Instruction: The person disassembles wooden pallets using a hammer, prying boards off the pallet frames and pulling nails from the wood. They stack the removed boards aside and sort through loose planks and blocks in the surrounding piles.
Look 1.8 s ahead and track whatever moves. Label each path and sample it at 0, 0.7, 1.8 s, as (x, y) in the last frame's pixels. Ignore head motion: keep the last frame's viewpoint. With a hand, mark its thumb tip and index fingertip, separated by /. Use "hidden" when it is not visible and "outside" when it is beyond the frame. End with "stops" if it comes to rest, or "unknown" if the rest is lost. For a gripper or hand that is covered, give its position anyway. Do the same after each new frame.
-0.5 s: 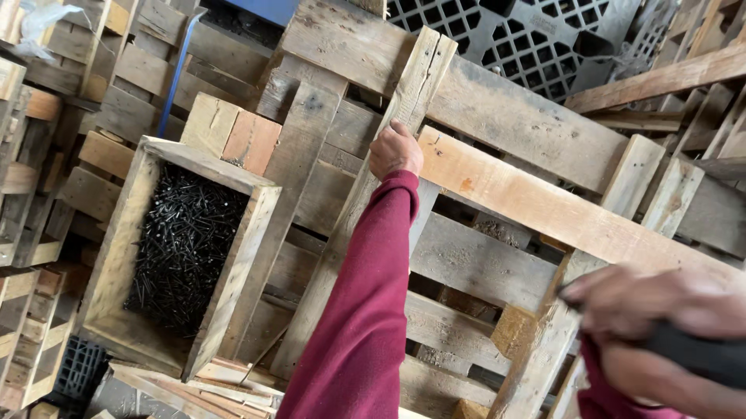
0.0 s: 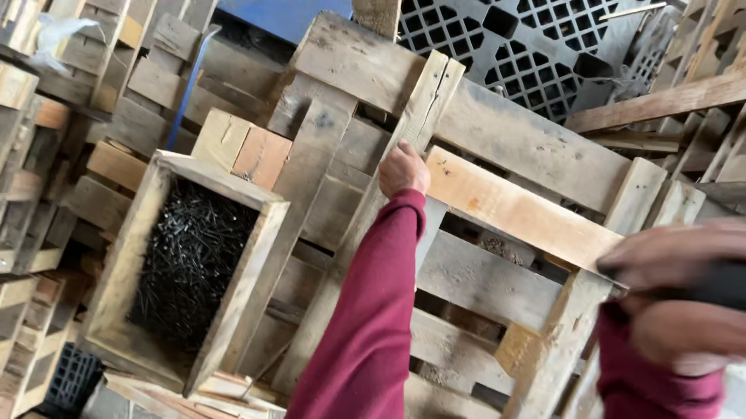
claw hammer with black handle: (713, 285) (483, 214) (445, 207)
left hand: (401, 130)/(404, 148) (398, 134)/(406, 157) (376, 227)/(371, 240)
right hand: (687, 291)/(639, 275) (511, 247)/(503, 257) (470, 246)/(497, 241)

